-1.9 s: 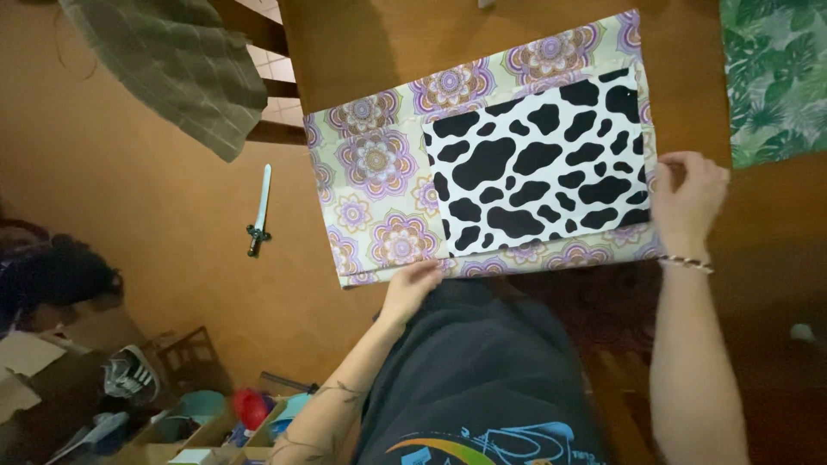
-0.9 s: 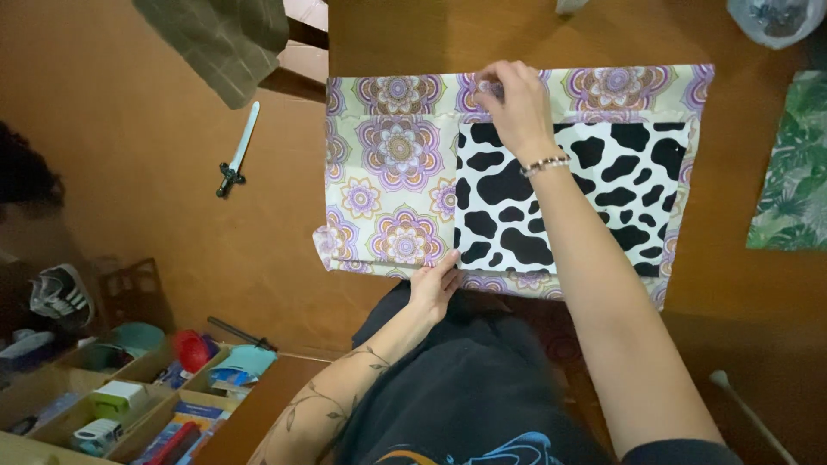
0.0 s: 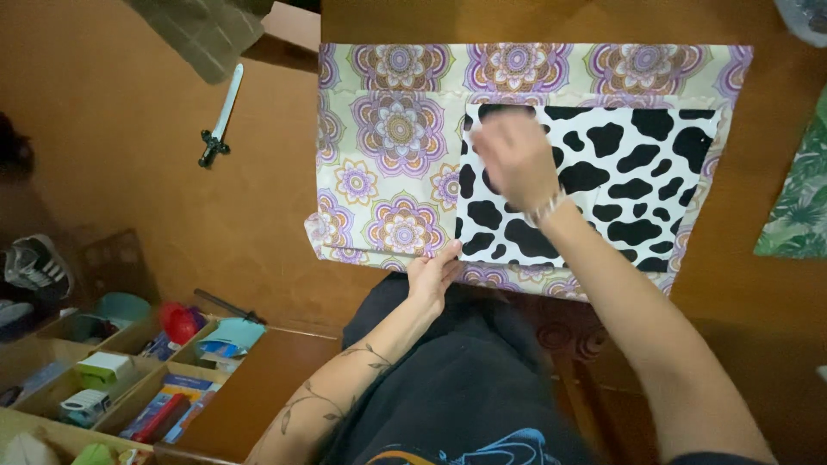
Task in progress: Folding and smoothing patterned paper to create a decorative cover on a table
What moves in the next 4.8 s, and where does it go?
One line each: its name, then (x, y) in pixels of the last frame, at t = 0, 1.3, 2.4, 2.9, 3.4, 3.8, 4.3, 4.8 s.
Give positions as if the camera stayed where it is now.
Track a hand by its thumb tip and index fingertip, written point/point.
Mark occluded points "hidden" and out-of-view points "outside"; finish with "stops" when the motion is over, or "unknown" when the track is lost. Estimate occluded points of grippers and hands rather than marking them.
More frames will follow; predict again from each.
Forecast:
left hand: (460, 242)/(448, 254) (433, 235)/(423, 211) (521, 241)/(539, 194) (492, 259)/(520, 194) (482, 229)/(507, 199) (485, 227)/(510, 197) (487, 229)/(515, 203) (478, 225)/(507, 205)
right hand: (470, 134)/(475, 136) (485, 272)/(459, 235) (601, 198)/(659, 156) (602, 192)/(658, 152) (603, 192)/(658, 153) (504, 279)/(507, 273) (455, 243)/(458, 250) (457, 247)/(463, 255)

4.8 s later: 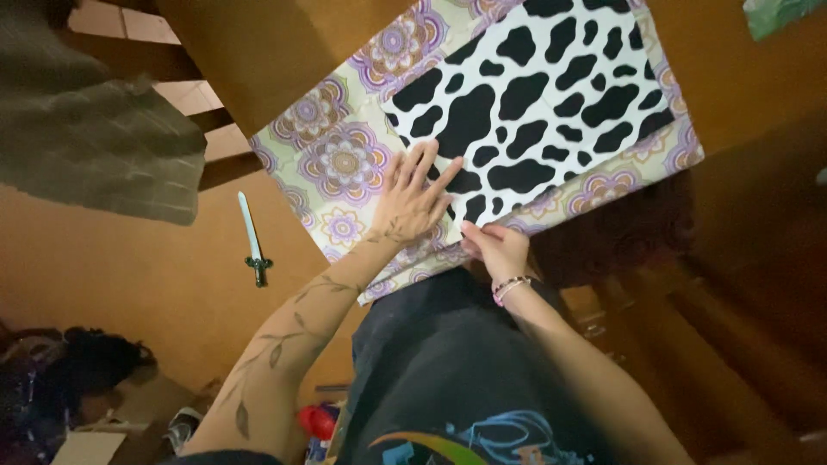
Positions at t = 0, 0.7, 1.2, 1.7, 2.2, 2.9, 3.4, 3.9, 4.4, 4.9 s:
purple floral mandala sheet: (472, 129) (464, 134) (464, 134) (464, 134) (459, 129) (461, 116) (464, 119) (467, 124) stops
black and white cow-print sheet: (532, 110) (522, 107) (522, 107) (522, 107) (522, 107) (529, 90) (529, 92) (525, 90) stops
left hand: (454, 195)/(465, 161) (452, 203)/(455, 159) (443, 253)/(429, 207) (417, 264)/(428, 257) (442, 219)/(426, 212) (465, 216)/(436, 223) (466, 221)/(450, 237) (462, 226)/(452, 237) (464, 203)/(453, 232) (428, 192)/(426, 223)
right hand: (458, 225)/(473, 228) (453, 229)/(444, 191) (451, 232)/(438, 196) (450, 230)/(437, 194) (450, 249)/(442, 198) (464, 258)/(442, 198) (471, 223)/(440, 215) (475, 216)/(435, 211) (476, 210)/(431, 211) (478, 213)/(427, 202)

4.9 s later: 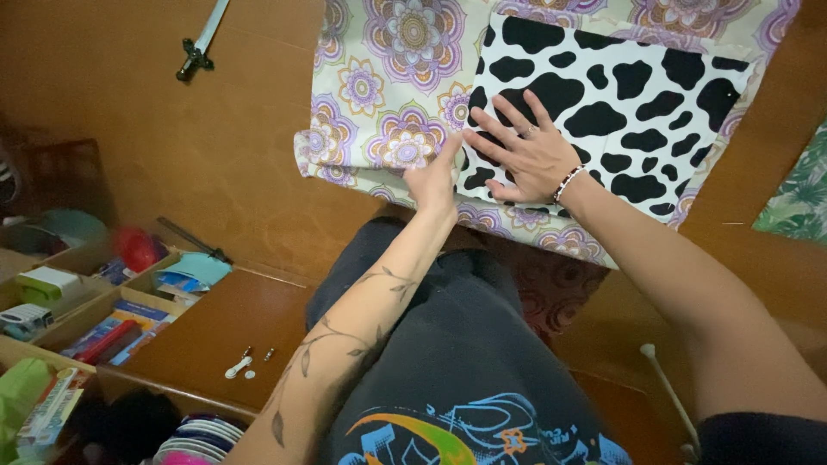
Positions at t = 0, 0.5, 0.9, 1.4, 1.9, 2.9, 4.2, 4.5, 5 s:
small sewing pin: (729, 225) (729, 225) hidden hidden hidden hidden (483, 136) stops
left hand: (471, 126)/(432, 153) (483, 128)/(447, 146) (476, 131)/(454, 144) (477, 136)/(446, 144) (477, 122)/(424, 122) (476, 122)/(436, 139) (475, 132)/(425, 138) (474, 121)/(433, 128) (465, 113)/(442, 131)
right hand: (485, 182)/(458, 134) (487, 183)/(464, 137) (486, 182)/(466, 137) (488, 180)/(470, 143) (700, 244)/(719, 242) (701, 197)/(704, 188) (475, 141)/(480, 135) (474, 142)/(478, 134) (477, 140)/(490, 137)

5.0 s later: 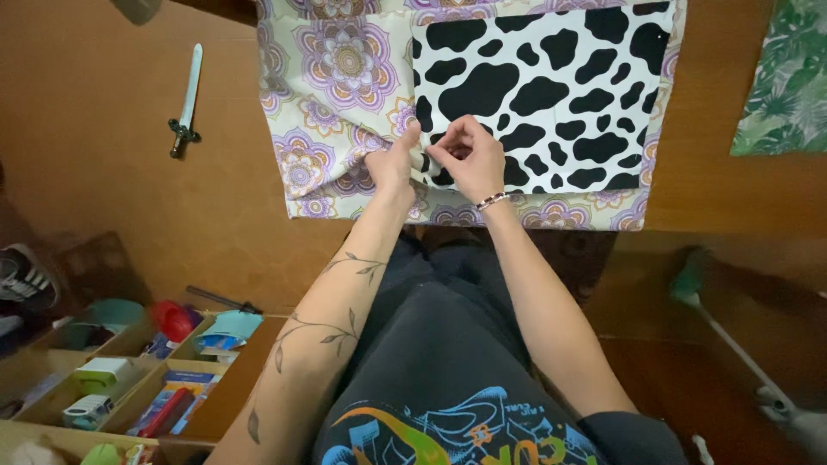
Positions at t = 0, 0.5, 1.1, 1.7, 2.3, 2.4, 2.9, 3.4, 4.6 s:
left hand: (415, 125)/(401, 146) (416, 128)/(403, 147) (419, 127)/(391, 146) (404, 184)/(390, 193) (443, 168)/(457, 126) (443, 175)/(458, 127) (423, 194)/(447, 148) (393, 205)/(417, 166) (396, 218)/(438, 182)
right hand: (429, 148)/(440, 141) (429, 142)/(462, 149) (436, 132)/(464, 144) (427, 169)/(428, 119) (442, 169)/(452, 121) stops

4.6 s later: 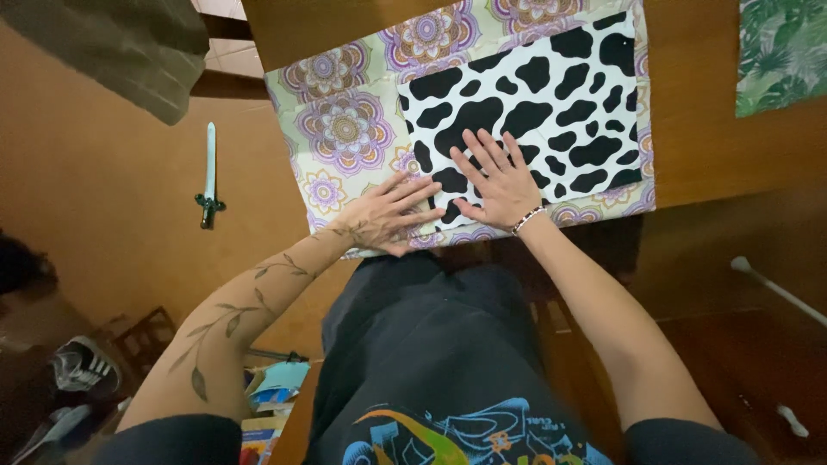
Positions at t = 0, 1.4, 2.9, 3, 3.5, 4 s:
left hand: (417, 250)/(449, 211) (455, 187)/(437, 110) (457, 190)/(419, 95) (453, 190)/(422, 92) (456, 182)/(420, 88) (403, 215)/(383, 212)
right hand: (453, 200)/(447, 151) (548, 99)/(590, 43) (432, 102)/(435, 101) (432, 103)/(433, 102) (433, 106)/(432, 113) (419, 104)/(429, 110)

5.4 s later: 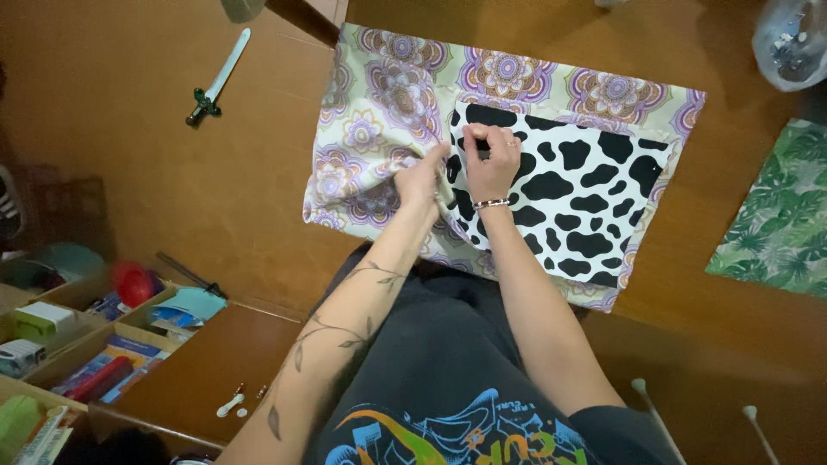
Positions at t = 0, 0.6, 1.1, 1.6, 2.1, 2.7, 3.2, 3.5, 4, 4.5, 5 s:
black and white cow-print sheet: (553, 194) (554, 196) (555, 195) (555, 193) (558, 193) (556, 196) (557, 196) (555, 196) (548, 193) (533, 192) (536, 193)
left hand: (455, 146)/(430, 165) (465, 125)/(431, 159) (463, 128)/(442, 152) (461, 124)/(443, 144) (463, 115)/(447, 141) (460, 114)/(444, 145) (458, 118)/(446, 144) (462, 122)/(445, 149) (452, 126)/(434, 152) (395, 193)/(390, 186) (326, 228)/(314, 232)
right hand: (465, 126)/(470, 137) (464, 126)/(470, 136) (466, 127)/(471, 135) (458, 134)/(461, 138) (457, 138)/(462, 132) (458, 136)/(462, 133) (457, 134)/(464, 135) (457, 130)/(468, 136) (470, 125)/(476, 135) (491, 141)/(506, 109) (488, 144)/(511, 103)

